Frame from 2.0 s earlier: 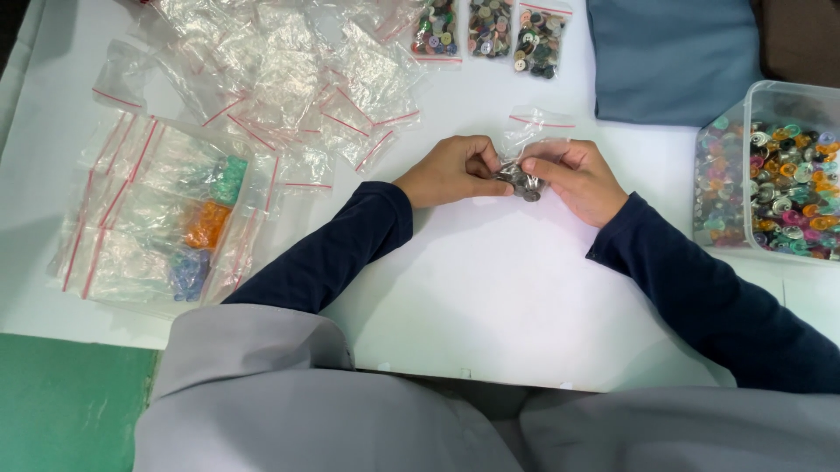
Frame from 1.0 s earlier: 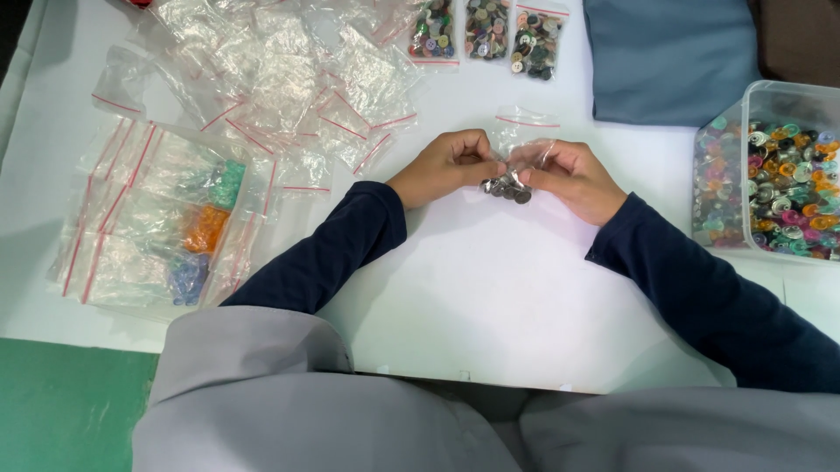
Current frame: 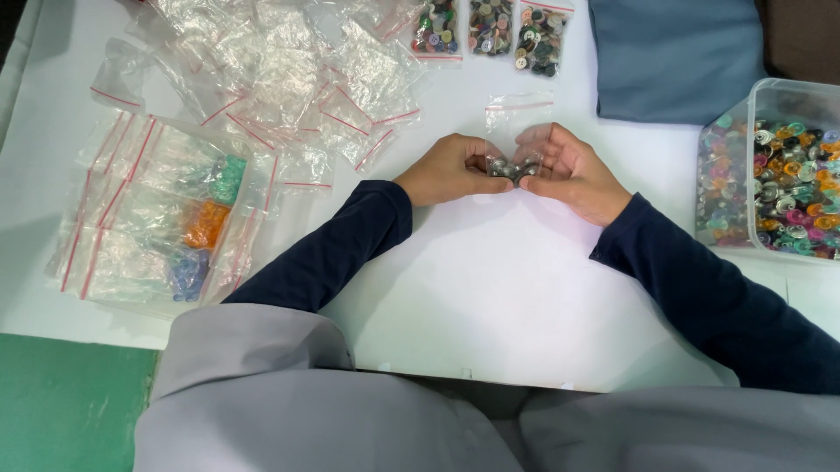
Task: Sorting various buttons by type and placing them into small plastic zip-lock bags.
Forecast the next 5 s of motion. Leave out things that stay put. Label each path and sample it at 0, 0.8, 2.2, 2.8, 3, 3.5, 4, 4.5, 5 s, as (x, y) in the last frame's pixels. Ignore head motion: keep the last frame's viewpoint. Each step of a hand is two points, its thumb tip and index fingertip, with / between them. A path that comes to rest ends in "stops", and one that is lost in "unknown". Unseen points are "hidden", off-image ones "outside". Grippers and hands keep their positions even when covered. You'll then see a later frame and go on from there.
zip-lock bag of dark metallic buttons: (516, 148) (517, 143) (520, 151) (518, 152) (517, 150) (523, 151) (523, 155) (525, 161) (516, 174)
left hand: (510, 188)/(503, 171) (517, 176)/(502, 172) (514, 178)/(504, 175) (516, 177)/(502, 175) (514, 175)/(503, 172) (514, 170)/(506, 170) (507, 162)/(501, 168) (512, 166)/(507, 175) (498, 169)/(500, 160)
right hand: (519, 188)/(520, 146) (525, 170)/(514, 150) (534, 160)/(529, 154) (521, 178)/(519, 157) (520, 183)/(518, 159) (526, 165)/(523, 153) (529, 161)/(526, 156) (520, 174)/(516, 164) (518, 183)/(512, 166)

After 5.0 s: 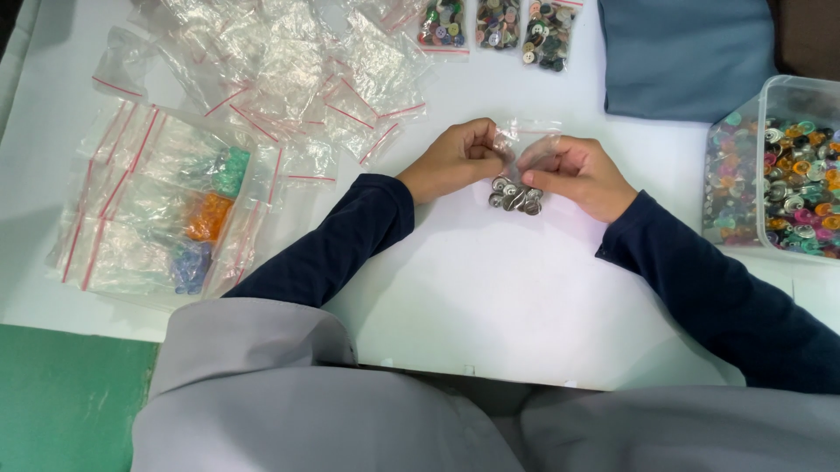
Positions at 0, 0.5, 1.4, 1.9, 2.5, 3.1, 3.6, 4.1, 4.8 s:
zip-lock bag of dark metallic buttons: (521, 172) (514, 177) (514, 192) (512, 196) (509, 196) (512, 184) (528, 147) (488, 138) (330, 133)
left hand: (503, 167)/(506, 157) (508, 148)/(508, 156) (514, 163)/(512, 164) (517, 163)/(514, 165) (513, 159)/(509, 163) (506, 137)/(496, 152) (516, 173)/(505, 145) (485, 176)/(467, 155) (334, 182)/(314, 157)
right hand: (524, 180)/(518, 163) (540, 146)/(526, 150) (536, 156)/(540, 169) (525, 166)/(528, 171) (526, 164)/(538, 178) (538, 148)/(536, 161) (525, 166)/(520, 156) (500, 184)/(491, 154) (353, 173)/(334, 141)

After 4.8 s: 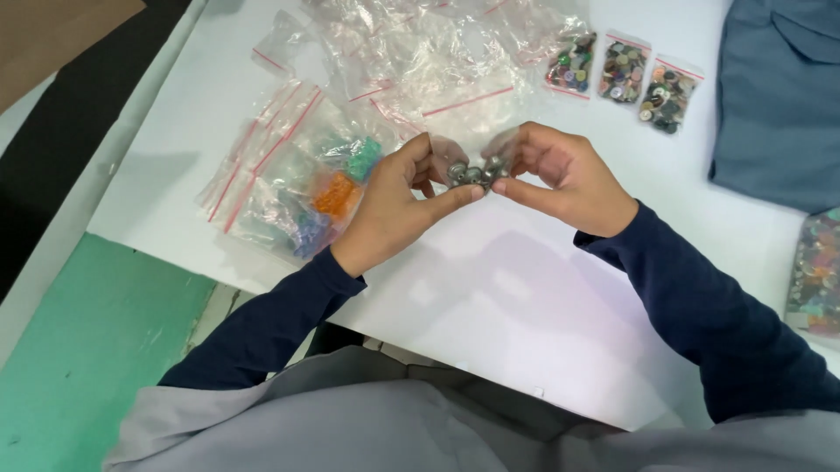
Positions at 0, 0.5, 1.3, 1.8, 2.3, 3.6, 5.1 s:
zip-lock bag of dark metallic buttons: (474, 147) (350, 129) (327, 174) (331, 161) hidden (328, 177) (328, 177)
left hand: (473, 192)/(457, 165) (360, 158)/(354, 137) (299, 213)/(268, 210) (317, 190)/(319, 190) (317, 185)/(327, 185) (536, 223)/(537, 205) (823, 265)/outside
right hand: (492, 188)/(485, 155) (378, 149)/(375, 119) (345, 178)/(326, 134) (369, 170)/(348, 178) (373, 163)/(347, 165) (555, 237)/(550, 208) (798, 321)/outside

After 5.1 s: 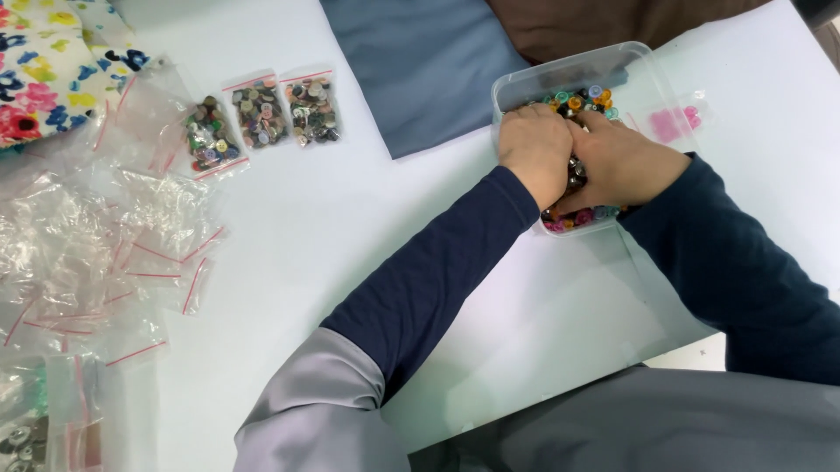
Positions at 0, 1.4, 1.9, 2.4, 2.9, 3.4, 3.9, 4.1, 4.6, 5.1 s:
small black button: hidden hidden hidden hidden (561, 116) (475, 159) (392, 224) (391, 224) (394, 225) (397, 222)
small black button: hidden hidden hidden hidden hidden (522, 132) (429, 217) (430, 212) stops
left hand: (545, 157)/(546, 143) (522, 158)/(547, 149) (520, 156)/(545, 155) (521, 156)/(548, 153) (556, 124)/(571, 115) (484, 175)/(471, 160) (404, 237)/(386, 225) (405, 239)/(389, 222) (402, 236)/(394, 228) (399, 230)/(397, 223)
right hand: (551, 223)/(555, 130) (582, 158)/(565, 135) (601, 144)/(573, 113) (598, 115)/(578, 124) (588, 139)/(575, 134) (532, 136)/(514, 131) (435, 219)/(429, 212) (436, 216)/(426, 208) stops

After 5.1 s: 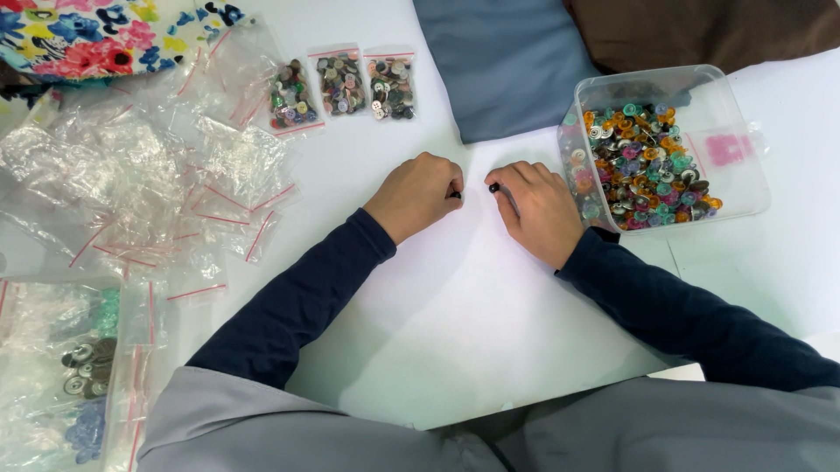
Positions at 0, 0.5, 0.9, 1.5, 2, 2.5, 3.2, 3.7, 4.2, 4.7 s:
left hand: (457, 203)/(456, 196) (454, 201)/(452, 196) (537, 180)/(548, 149) (591, 224)/(604, 128) (581, 169)/(595, 154) (641, 128)/(639, 122) (674, 92)/(670, 96) (685, 75)/(664, 102) (694, 88)/(665, 117) (692, 90)/(657, 113)
right hand: (499, 195)/(491, 183) (500, 197)/(493, 177) (550, 191)/(555, 162) (604, 222)/(611, 124) (602, 184)/(610, 139) (655, 136)/(649, 120) (686, 105)/(656, 109) (689, 105)/(651, 102) (680, 134)/(669, 118) (682, 111)/(675, 114)

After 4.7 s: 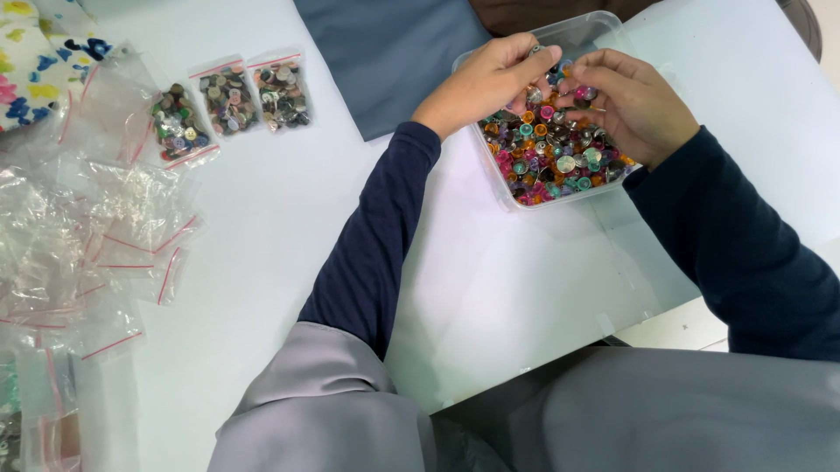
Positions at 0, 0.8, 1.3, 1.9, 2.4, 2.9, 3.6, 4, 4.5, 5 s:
small black button: hidden hidden hidden hidden (374, 178) (330, 201) stops
left hand: (562, 51)/(538, 81) (548, 81)/(557, 77) (520, 84)/(557, 68) (512, 57)/(490, 37) (332, 185)/(336, 182) (298, 225)/(314, 219) (287, 214)/(303, 208) (290, 214)/(299, 210) (284, 205)/(290, 203) (292, 197)/(290, 197)
right hand: (575, 71)/(569, 76) (553, 87)/(563, 96) (550, 88)/(565, 92) (533, 23)/(526, 17) (382, 186)/(370, 171) (334, 206)/(329, 197) (334, 204)/(327, 199) (333, 204)/(327, 196) stops

